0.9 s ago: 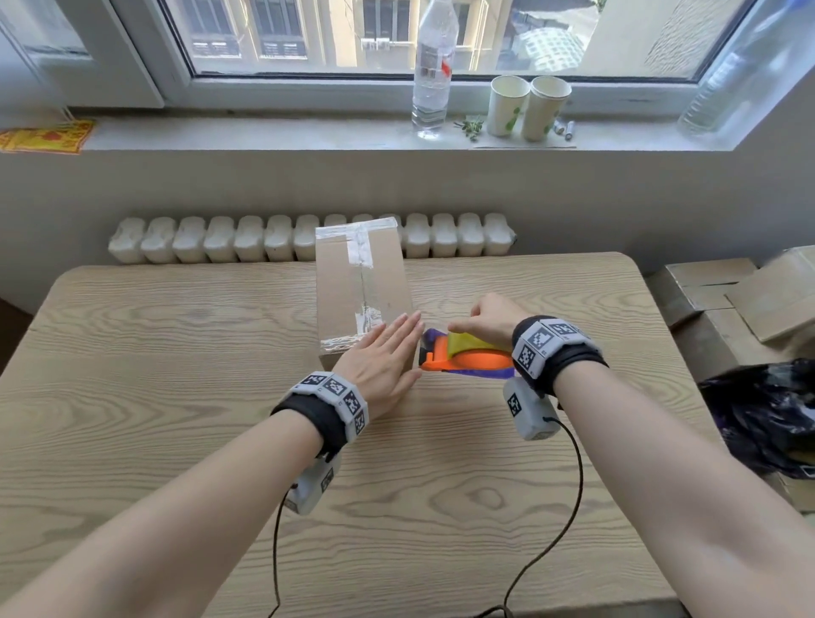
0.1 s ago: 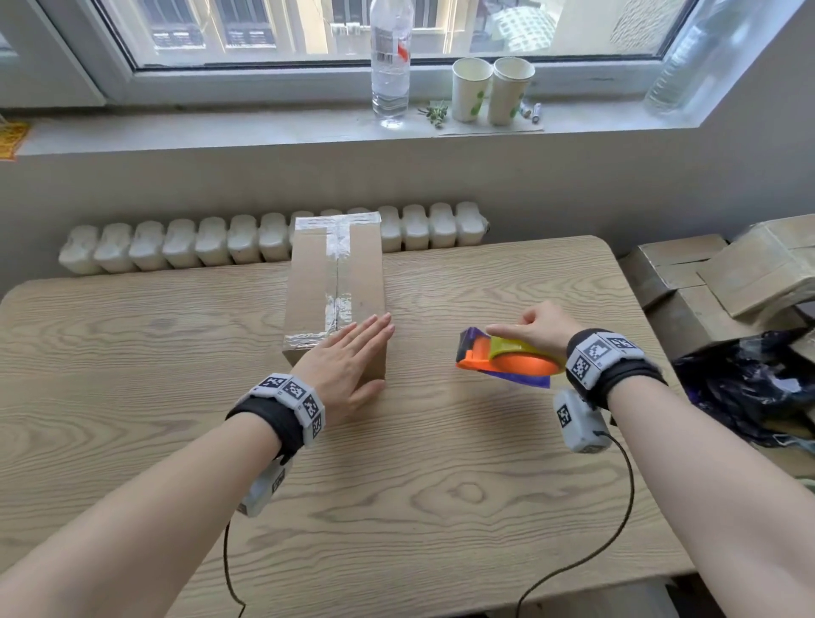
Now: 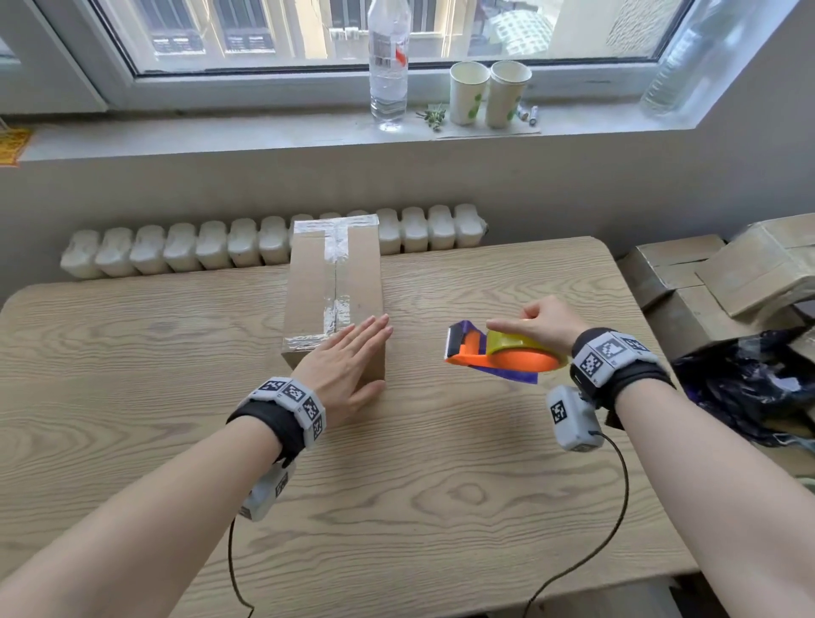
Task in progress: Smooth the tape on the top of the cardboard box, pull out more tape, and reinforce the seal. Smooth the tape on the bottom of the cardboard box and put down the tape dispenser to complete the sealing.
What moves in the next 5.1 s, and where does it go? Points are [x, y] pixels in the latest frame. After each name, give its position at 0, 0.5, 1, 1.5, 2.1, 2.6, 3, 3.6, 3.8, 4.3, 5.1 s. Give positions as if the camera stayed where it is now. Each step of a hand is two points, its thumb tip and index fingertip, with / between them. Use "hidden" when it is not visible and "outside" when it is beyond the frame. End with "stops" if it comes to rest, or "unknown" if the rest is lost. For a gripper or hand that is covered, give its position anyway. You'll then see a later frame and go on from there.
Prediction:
orange and purple tape dispenser: [500, 352] [470, 341] [441, 326] [445, 328] [433, 373] [418, 389] [394, 409] [360, 417] stops
left hand: [388, 378]/[392, 321] [388, 375]/[396, 322] [390, 377]/[395, 322] [386, 380]/[395, 321] [333, 367]/[324, 312] [309, 382]/[288, 329] [298, 382]/[280, 336] [296, 371]/[291, 332] [302, 353]/[301, 333] [296, 348]/[304, 340] [295, 351]/[302, 345]
right hand: [487, 323]/[527, 333] [474, 311]/[508, 322] [453, 304]/[486, 315] [471, 300]/[499, 318] [448, 367]/[470, 376] [420, 413]/[437, 405] [428, 378]/[430, 359] [393, 367]/[390, 323] [371, 337]/[374, 318] [389, 341]/[373, 323] [380, 338]/[374, 315]

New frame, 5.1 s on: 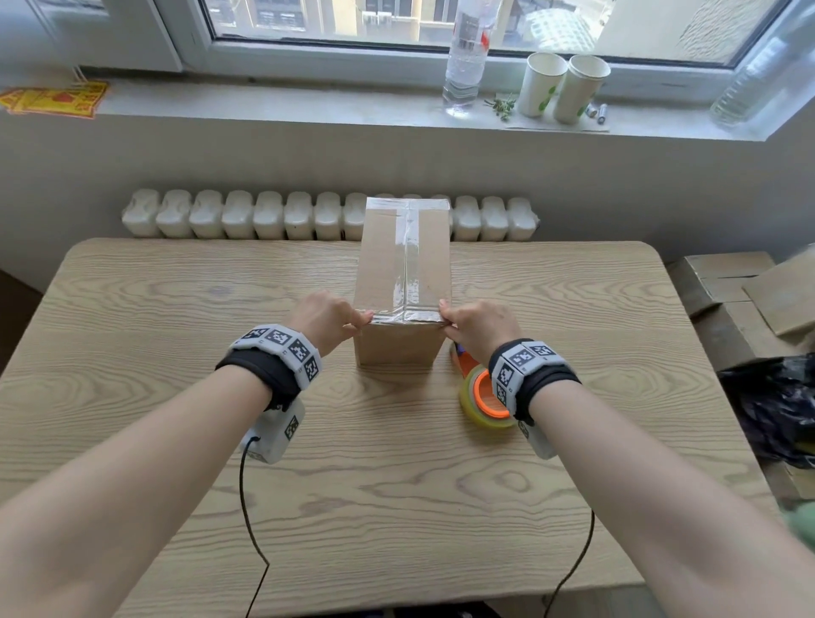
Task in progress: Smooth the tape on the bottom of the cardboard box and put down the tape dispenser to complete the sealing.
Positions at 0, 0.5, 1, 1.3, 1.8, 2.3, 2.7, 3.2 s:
taped cardboard box: [405, 279] [403, 278] [401, 282] [395, 282] [376, 283] [374, 291] [369, 289] [364, 292]
left hand: [365, 324]/[370, 319] [369, 321]/[368, 317] [362, 320]/[361, 319] [360, 320]/[360, 322] [310, 308]/[319, 295] [335, 350]/[319, 319] [341, 356]/[320, 309] [292, 329]/[297, 275]
right hand: [445, 320]/[438, 297] [418, 358]/[401, 302] [440, 332]/[417, 300] [437, 341]/[416, 311] [387, 365]/[365, 315] [333, 336]/[322, 301] [379, 297]/[377, 265] [427, 297]/[442, 262]

